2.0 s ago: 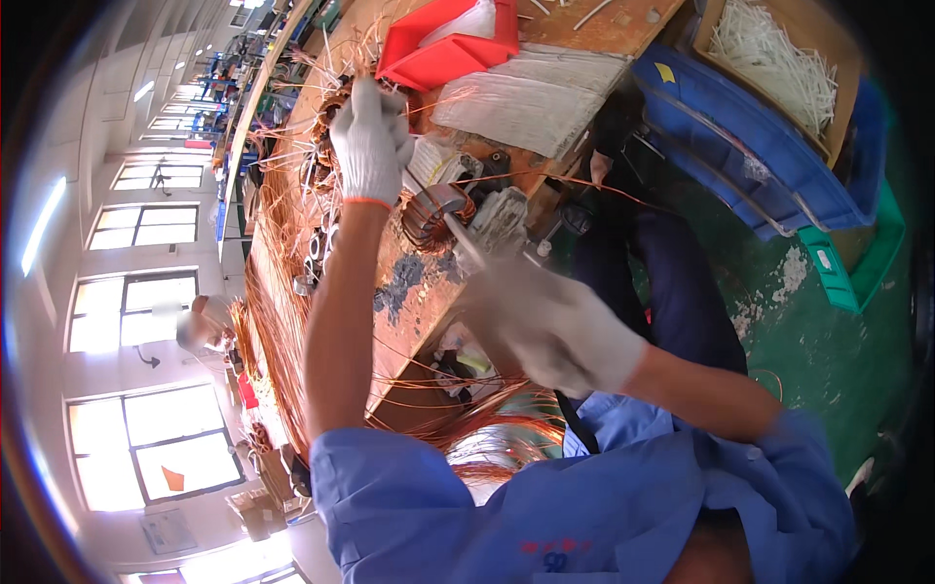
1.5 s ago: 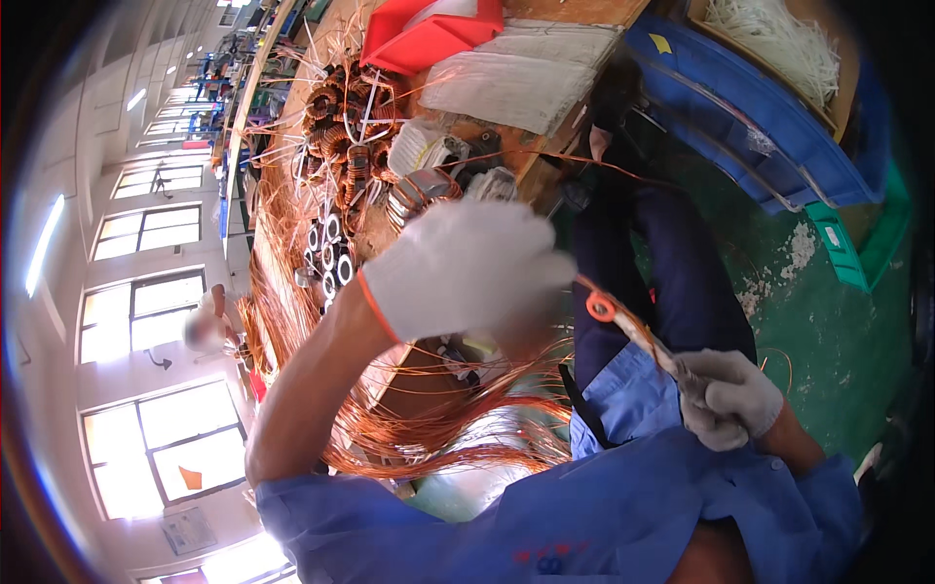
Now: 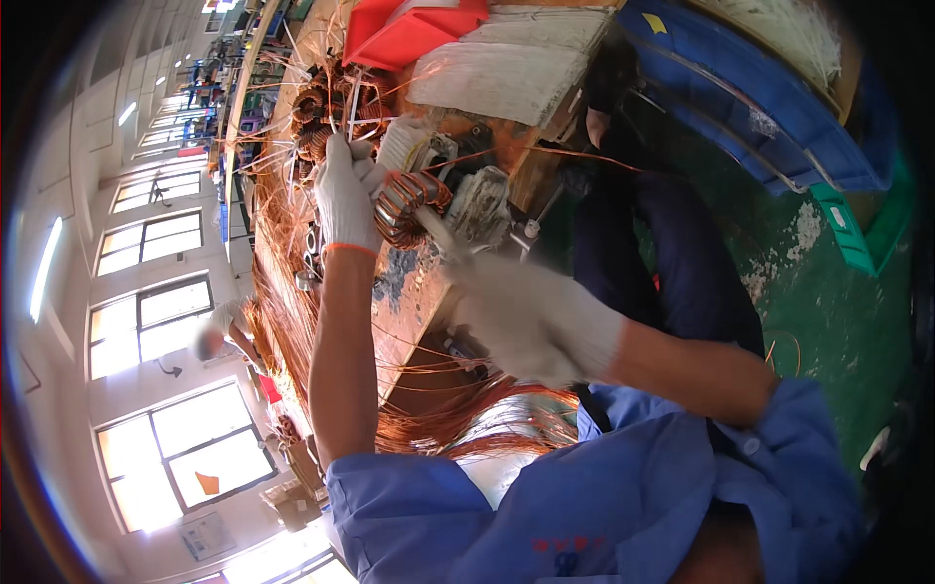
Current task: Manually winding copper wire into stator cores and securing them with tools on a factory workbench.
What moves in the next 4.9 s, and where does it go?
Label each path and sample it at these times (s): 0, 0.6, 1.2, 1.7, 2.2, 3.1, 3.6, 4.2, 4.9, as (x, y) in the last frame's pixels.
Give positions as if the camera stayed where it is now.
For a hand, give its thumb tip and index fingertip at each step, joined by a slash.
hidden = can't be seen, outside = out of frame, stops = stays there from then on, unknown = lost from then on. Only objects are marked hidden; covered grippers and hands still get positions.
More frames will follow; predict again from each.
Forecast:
metal hook tool: (444, 239) (479, 47) (475, 105) stops
left hand: (335, 133)/(367, 144) (461, 199)/(430, 163) (451, 217)/(409, 169) (447, 255)/(464, 228) (509, 226)/(504, 192) (443, 222)/(464, 203) (420, 225)/(414, 190) (388, 194)/(409, 161) (388, 179)/(413, 155)
right hand: (483, 265)/(484, 308) (535, 82)/(536, 78) (539, 209)/(553, 239) (560, 164)/(564, 172) (585, 142)/(588, 137) (577, 143)/(586, 138) (564, 159)/(552, 146) (549, 174)/(537, 162) (542, 189)/(535, 177)

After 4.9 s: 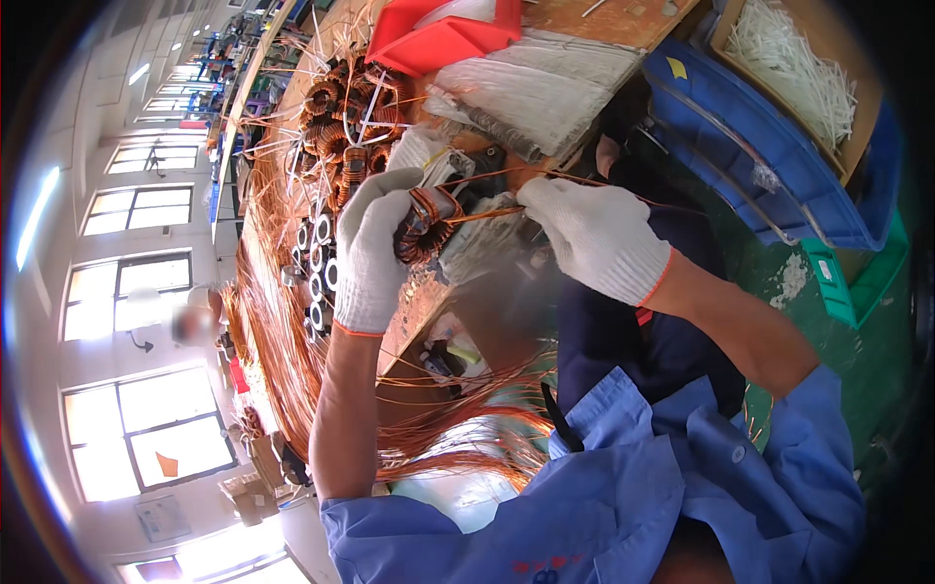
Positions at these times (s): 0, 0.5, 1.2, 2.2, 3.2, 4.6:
left hand: (396, 191)/(423, 170) (410, 183)/(426, 198) (418, 195)/(414, 205) (549, 263)/(566, 246) (579, 246)/(604, 234) (627, 290)/(630, 285)
right hand: (546, 220)/(541, 207) (530, 243)/(540, 239) (530, 238)/(523, 268) (637, 274)/(650, 267) (627, 130)/(621, 95) (711, 312)/(717, 287)

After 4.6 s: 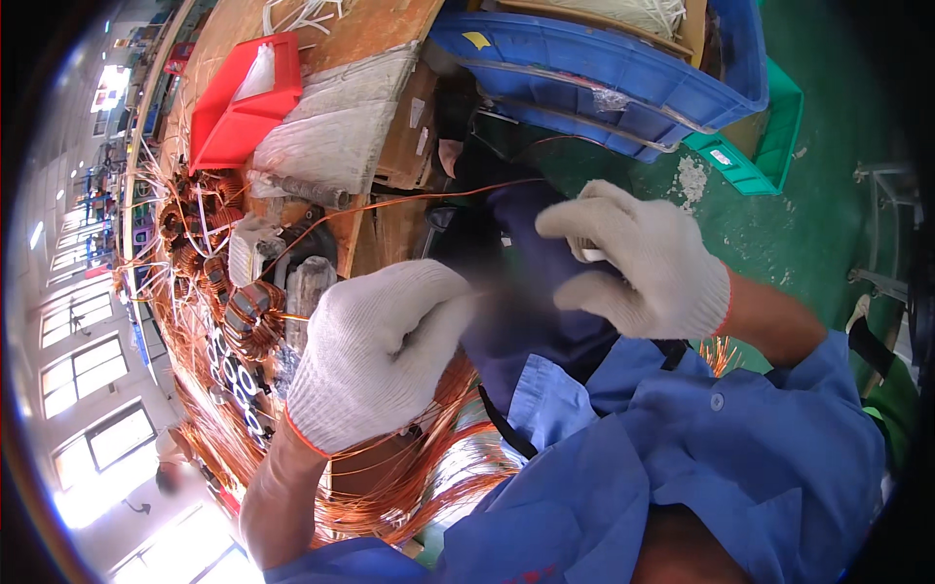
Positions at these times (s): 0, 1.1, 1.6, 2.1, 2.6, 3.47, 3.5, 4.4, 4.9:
copper-wound ring core: (254, 317) (254, 317) (254, 317) (254, 317) (254, 317) (254, 317) (254, 317) (269, 317) (276, 317)
white insulating sleeve: hidden hidden hidden hidden hidden (435, 295) (435, 296) (395, 314) (354, 335)
left hand: (451, 305)/(457, 297) (454, 312)/(459, 299) (455, 308)/(460, 296) (460, 308)/(459, 293) (456, 310)/(456, 251) (410, 308)/(413, 298) (410, 308)/(413, 298) (325, 317)/(331, 284) (245, 262)/(255, 277)
right hand: (563, 281)/(558, 251) (534, 294)/(525, 280) (516, 297)/(507, 279) (515, 301)/(503, 278) (482, 304)/(421, 230) (462, 304)/(457, 287) (457, 305)/(452, 288) (402, 308)/(421, 342) (367, 342)/(397, 357)

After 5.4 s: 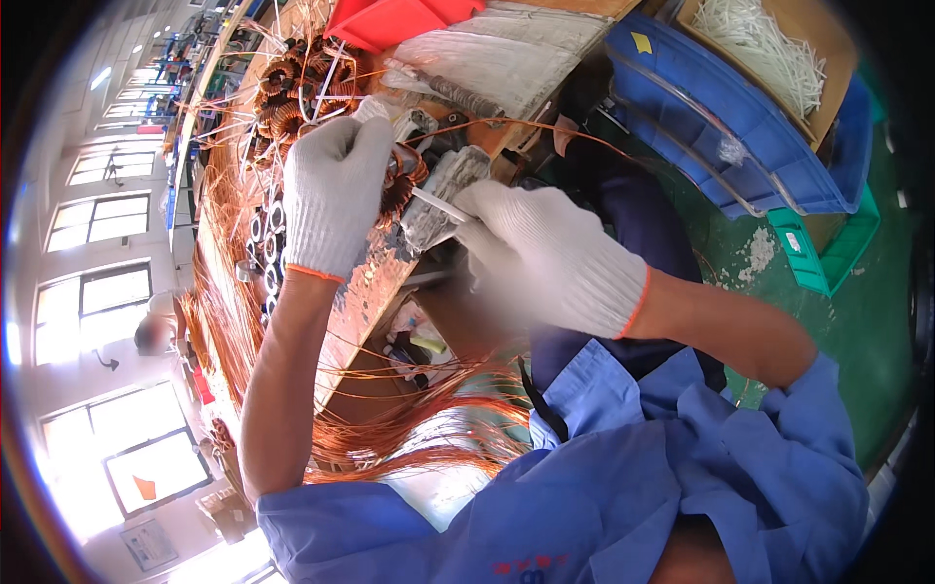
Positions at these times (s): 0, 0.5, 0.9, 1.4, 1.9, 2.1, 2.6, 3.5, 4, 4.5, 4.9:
copper-wound ring core: (400, 182) (390, 185) (393, 176) (383, 178) (389, 176) (389, 188) (332, 241) (528, 346) (519, 327) (515, 323) (556, 320)
white insulating sleeve: (444, 207) (425, 168) (426, 100) (426, 100) (426, 100) (422, 119) (460, 176) (549, 325) (533, 300) (516, 283) (559, 283)
metal vise handle: (488, 261) (488, 261) (488, 268) (510, 242) (535, 212) (546, 199) stops
left hand: (384, 123)/(389, 154) (399, 131)/(390, 148) (419, 161)/(396, 139) (413, 164)/(389, 146) (420, 168)/(392, 147) (422, 179)/(389, 152) (394, 240)/(229, 145) (494, 340)/(491, 272) (500, 319)/(491, 251) (478, 303)/(463, 245) (585, 318)/(569, 267)
right hand: (467, 230)/(483, 226) (475, 173)/(482, 163) (521, 247)/(522, 219) (535, 218)/(539, 203) (511, 152)/(508, 124) (474, 91)/(484, 105) outside (526, 241)/(554, 264) (528, 233)/(543, 243) (513, 223)/(531, 234) (536, 225)/(568, 230)

